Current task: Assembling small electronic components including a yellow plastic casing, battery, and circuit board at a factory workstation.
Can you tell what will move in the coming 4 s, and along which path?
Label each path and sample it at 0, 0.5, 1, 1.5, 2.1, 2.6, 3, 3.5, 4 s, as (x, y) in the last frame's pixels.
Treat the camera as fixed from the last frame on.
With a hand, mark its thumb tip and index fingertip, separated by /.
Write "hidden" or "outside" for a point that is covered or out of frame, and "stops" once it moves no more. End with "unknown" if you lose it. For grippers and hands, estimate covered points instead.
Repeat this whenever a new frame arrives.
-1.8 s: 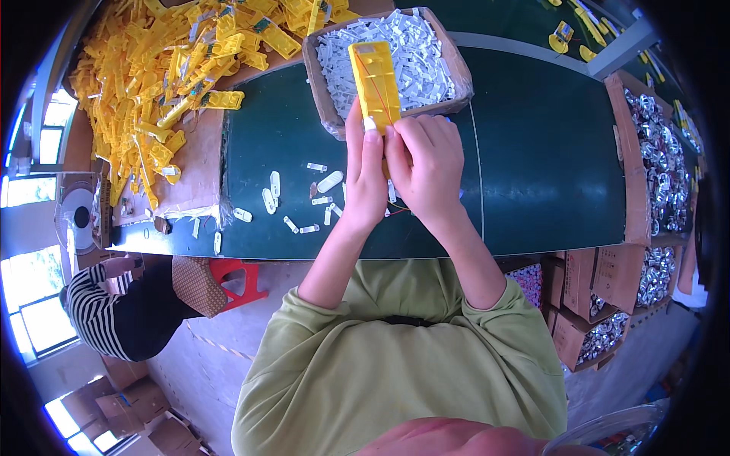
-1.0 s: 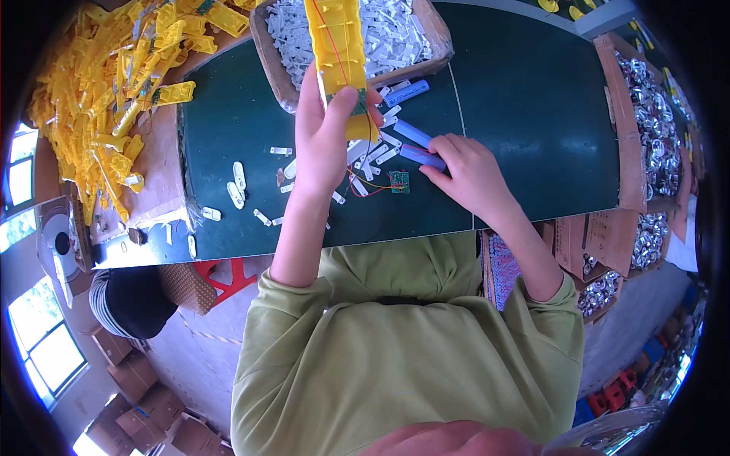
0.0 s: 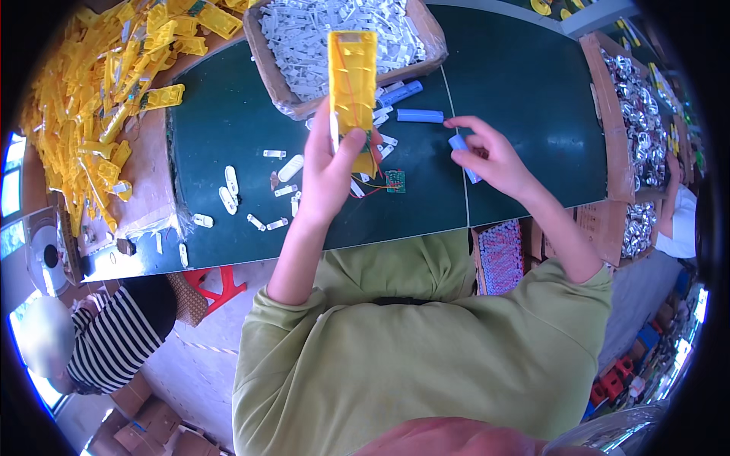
yellow plastic casing with circuit board: (354, 100) (385, 109) (378, 108) (356, 102) (354, 95) (340, 87) (341, 84) (350, 89) (328, 86)
blue cylindrical battery: (465, 157) (405, 122) (386, 101) (358, 91) (362, 90) (403, 150) (376, 160) (378, 88) (371, 121)
left hand: (360, 129)/(356, 97) (393, 150)/(374, 99) (387, 143)/(369, 99) (362, 130)/(356, 97) (361, 134)/(336, 89) (339, 122)/(322, 86) (346, 111)/(335, 80) (352, 118)/(343, 82) (342, 120)/(322, 83)
right hand: (458, 153)/(455, 133) (406, 97)/(411, 84) (384, 78)/(390, 71) (416, 74)/(416, 32) (350, 98)/(366, 89) (364, 139)/(376, 127) (366, 138)/(369, 133) (369, 80)/(371, 48) (363, 110)/(359, 93)

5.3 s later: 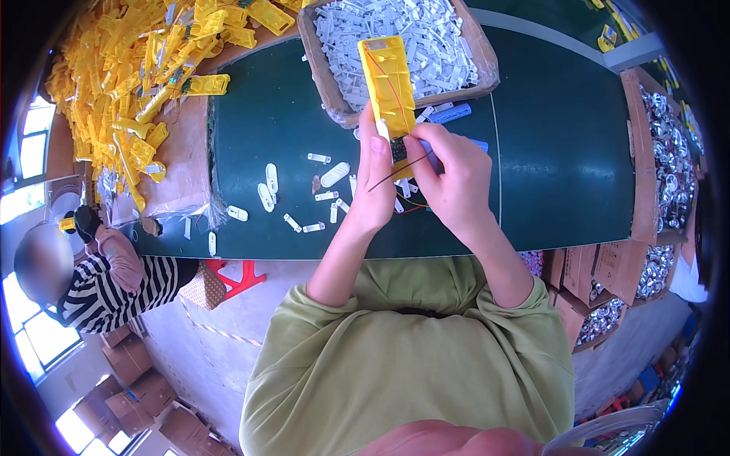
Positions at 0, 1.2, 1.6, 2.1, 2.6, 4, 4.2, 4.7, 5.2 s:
yellow plastic casing with circuit board: (390, 100) (402, 116) (398, 112) (328, 109) (385, 144) (407, 144) (410, 132) (433, 95) (536, 5)
blue cylindrical battery: (430, 156) (411, 109) (401, 102) (322, 100) (387, 164) (417, 149) (415, 128) (436, 86) outside
small white plastic clip: hidden hidden hidden hidden (431, 118) (419, 86) (421, 68) (434, 32) hidden
left hand: (372, 132)/(379, 95) (409, 147)/(399, 107) (400, 141)/(390, 102) (324, 127)/(330, 106) (375, 185)/(361, 132) (401, 188)/(388, 135) (402, 162)/(404, 124) (428, 121)/(425, 90) (284, 28)/(260, 30)
right hand: (406, 149)/(416, 139) (406, 80)/(410, 80) (396, 78)/(405, 46) (418, 30)/(411, 27) (432, 117)/(433, 95) (433, 97)/(444, 82) (428, 88)/(420, 54) (436, 89)/(444, 33) outside

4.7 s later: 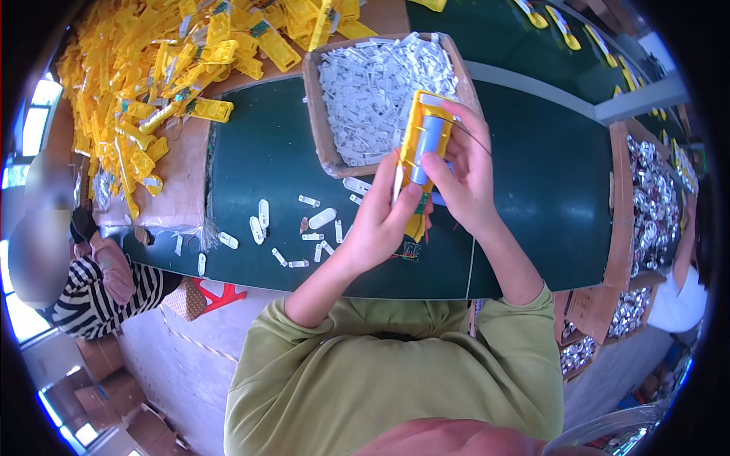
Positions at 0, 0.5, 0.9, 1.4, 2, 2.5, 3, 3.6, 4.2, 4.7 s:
yellow plastic casing with circuit board: (423, 157) (533, 52) (551, 66) stops
yellow plastic casing with circuit board: hidden (273, 38) (276, 37) (441, 82) (353, 99) (331, 82) (411, 135) (440, 200) (391, 185) (406, 181)
blue cylindrical battery: (427, 149) (537, 43) (556, 59) stops
left hand: (415, 184)/(416, 151) (293, 62)/(271, 60) (272, 45)/(258, 50) (276, 174)/(312, 130) (319, 189)/(358, 93) (315, 153)/(318, 92) (395, 188)/(389, 141) (406, 223)/(426, 206) (368, 209)/(392, 166) (393, 215)/(393, 165)
right hand: (425, 160)/(442, 103) (541, 38)/(543, 33) (560, 44)/(565, 38) (424, 158)/(379, 103) (407, 262)/(380, 224) (518, 197)/(549, 167) (482, 109)/(459, 73) (531, 148)/(448, 154) (458, 187)/(459, 175) (415, 200)/(423, 193)

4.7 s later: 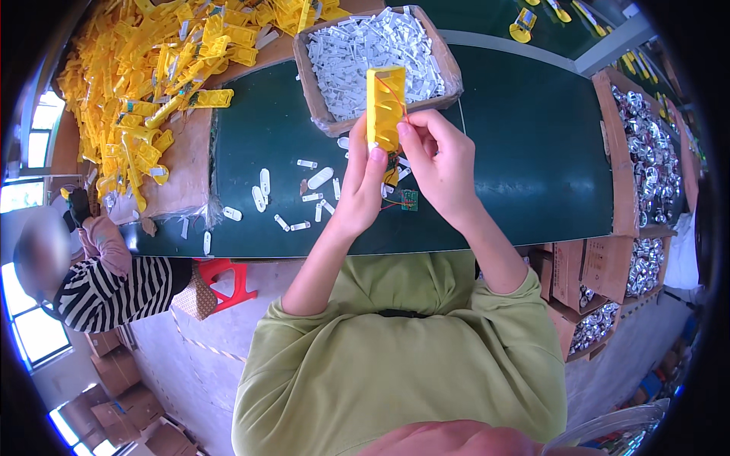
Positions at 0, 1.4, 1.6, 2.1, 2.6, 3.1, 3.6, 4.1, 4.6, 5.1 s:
yellow plastic casing with circuit board: (387, 117) (396, 138) (396, 139) (376, 135) (343, 130) (349, 133) (351, 134) (359, 131) (379, 142) (388, 141)
blue cylindrical battery: hidden (413, 134) (405, 134) (378, 128) (342, 121) (347, 123) (350, 124) (360, 129) (383, 150) (390, 133)
small white plastic clip: hidden hidden hidden hidden hidden hidden hidden (390, 60) (380, 94) (379, 82)
left hand: (379, 149)/(375, 110) (400, 167)/(392, 123) (401, 168)/(394, 125) (372, 160)/(366, 124) (342, 150)/(339, 122) (347, 154)/(344, 123) (349, 154)/(346, 124) (355, 159)/(348, 125) (367, 179)/(355, 130) (380, 162)/(385, 128)
right hand: (398, 133)/(405, 127) (415, 118)/(407, 102) (402, 122)/(408, 111) (408, 93)/(402, 76) (405, 76)/(409, 77) (411, 79)/(402, 78) (419, 81)/(415, 84) (401, 68)/(398, 64) (393, 96)/(398, 84) (398, 121)/(388, 79)

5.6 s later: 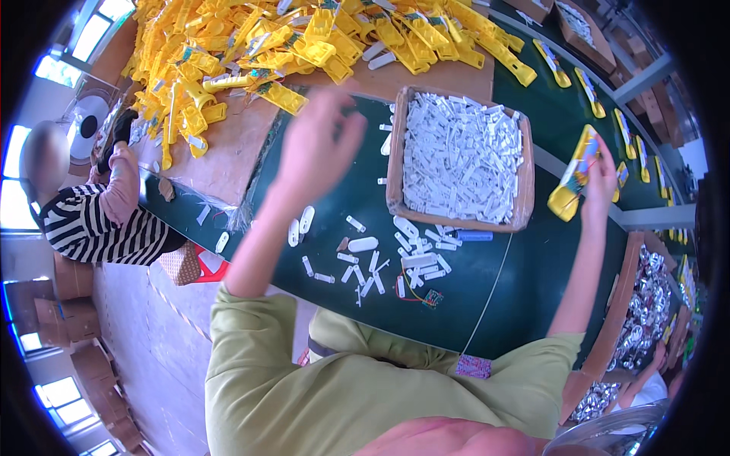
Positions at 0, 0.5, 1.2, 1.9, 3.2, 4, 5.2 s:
yellow plastic casing with circuit board: (575, 173) (599, 165) stops
yellow plastic casing with circuit board: hidden (313, 17) (425, 146) (390, 96) (421, 221) (438, 230) (414, 217)
blue cylindrical battery: (586, 161) (604, 159) stops
blue cylindrical battery: (473, 236) (473, 236) (473, 236) (473, 236) (473, 236) hidden (492, 273)
left hand: (356, 124)/(353, 86) (315, 27)/outside (421, 230)/(467, 142) (389, 159)/(396, 115) (396, 231)/(424, 205) (418, 249)/(431, 213) (405, 244)/(414, 209)
right hand: (590, 153)/(594, 137) (610, 129)/(616, 129) (525, 236)/(397, 222) (490, 297)/(486, 258) (527, 239)/(505, 213) (434, 255)/(442, 256) (503, 268)/(488, 243)

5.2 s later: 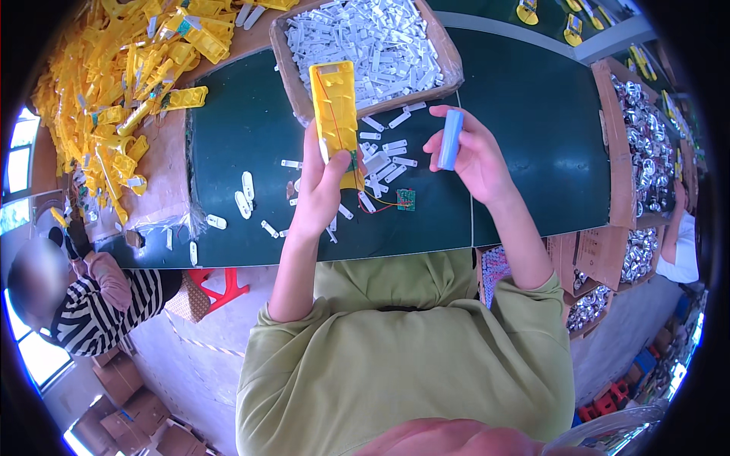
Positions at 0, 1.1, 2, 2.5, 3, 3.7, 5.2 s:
yellow plastic casing with circuit board: (338, 123) (394, 138) (358, 139) (349, 142) (385, 161) (382, 154) outside
blue cylindrical battery: (451, 139) (409, 140) (355, 128) (344, 134) (383, 178) (384, 155) outside
small white plastic clip: hidden hidden hidden (371, 58) (399, 136) (378, 99) hidden
left hand: (342, 154)/(335, 117) (393, 173)/(385, 130) (351, 165)/(345, 127) (337, 170)/(328, 127) (365, 204)/(348, 147) (368, 191)/(367, 145) (317, 191)/(346, 187)
right hand: (460, 129)/(433, 113) (405, 118)/(411, 110) (393, 62)/(375, 46) (382, 66)/(380, 56) (412, 139)/(414, 124) (384, 105)/(390, 93) (609, 96)/(600, 82)

